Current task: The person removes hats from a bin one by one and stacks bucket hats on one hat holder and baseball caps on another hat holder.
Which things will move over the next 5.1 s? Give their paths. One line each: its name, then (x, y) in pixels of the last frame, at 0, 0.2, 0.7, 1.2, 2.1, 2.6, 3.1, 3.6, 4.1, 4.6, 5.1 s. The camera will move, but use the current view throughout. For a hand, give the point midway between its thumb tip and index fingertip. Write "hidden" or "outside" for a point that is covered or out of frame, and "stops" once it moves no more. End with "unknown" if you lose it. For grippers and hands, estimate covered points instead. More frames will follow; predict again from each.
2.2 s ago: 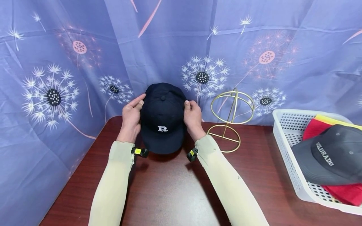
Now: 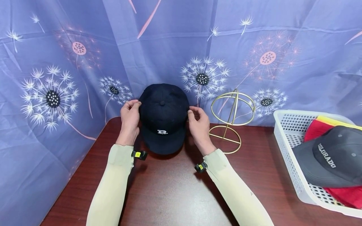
left hand: (141, 101) (141, 101) (140, 99) (141, 94) (164, 103) (185, 118) (200, 131) (209, 139) (219, 144) (230, 152) (238, 158)
right hand: (191, 109) (191, 108) (195, 109) (193, 111) (206, 120) (233, 111) (263, 105) (300, 100) (323, 102) (351, 102) (353, 107)

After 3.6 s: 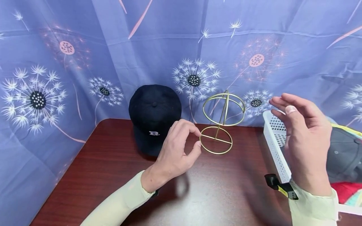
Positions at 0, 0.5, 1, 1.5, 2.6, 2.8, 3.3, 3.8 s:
left hand: (201, 139) (211, 144) (221, 152) (229, 157) (257, 171) (262, 171) (274, 174) (289, 181)
right hand: (287, 100) (308, 102) (333, 102) (335, 107) (345, 113) (340, 114) (340, 119) (341, 122)

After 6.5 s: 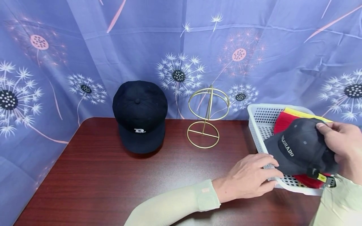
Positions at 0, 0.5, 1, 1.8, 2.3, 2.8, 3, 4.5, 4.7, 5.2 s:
gray COLORADO baseball cap: (303, 147) (307, 143) (311, 138) (315, 136) (308, 134) (302, 133) (301, 134) (274, 139) (268, 140) (252, 141)
left hand: (280, 179) (280, 179) (281, 178) (281, 179) (282, 178) (279, 177) (276, 177) (228, 157) (225, 155) (221, 158)

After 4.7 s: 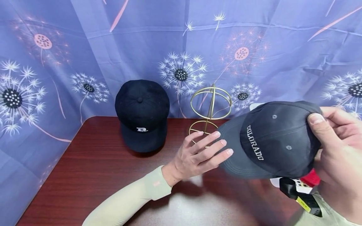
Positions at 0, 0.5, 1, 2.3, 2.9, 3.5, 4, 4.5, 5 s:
gray COLORADO baseball cap: (271, 139) (255, 141) (243, 143) (229, 138) (229, 131) (216, 111) (197, 110) (197, 113) (198, 108)
left hand: (227, 154) (223, 157) (217, 162) (199, 156) (191, 145) (179, 131) (173, 125) (172, 124) (165, 121)
right hand: (311, 117) (288, 116) (273, 115) (258, 116) (272, 105) (267, 102) (221, 129) (198, 130) (214, 125)

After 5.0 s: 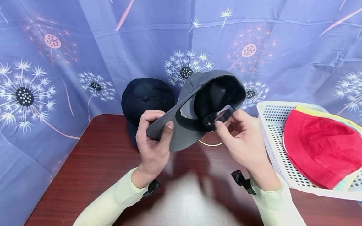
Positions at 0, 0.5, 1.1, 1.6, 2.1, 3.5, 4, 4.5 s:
gray COLORADO baseball cap: (204, 107) (202, 103) (201, 101) (207, 100) (205, 100) (182, 106) (186, 109) (190, 113)
left hand: (171, 120) (162, 117) (159, 116) (163, 117) (158, 116) (167, 128) (179, 136) (195, 148)
right hand: (219, 123) (244, 111) (260, 105) (273, 103) (273, 104) (227, 115) (228, 105) (227, 99)

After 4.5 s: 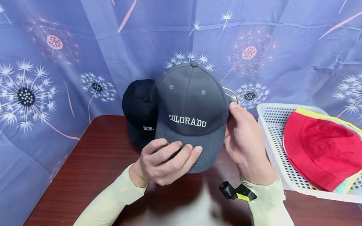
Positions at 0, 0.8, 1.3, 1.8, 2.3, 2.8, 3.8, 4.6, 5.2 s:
gray COLORADO baseball cap: (191, 114) (195, 116) (189, 118) (181, 124) (177, 125) (171, 118) (154, 109) (148, 107) (147, 109)
left hand: (196, 148) (169, 151) (153, 103) (150, 100) (149, 101) (145, 91) (126, 81) (121, 80) (121, 85)
right hand: (228, 100) (228, 99) (226, 99) (216, 103) (212, 103) (203, 97) (186, 88) (178, 90) (176, 95)

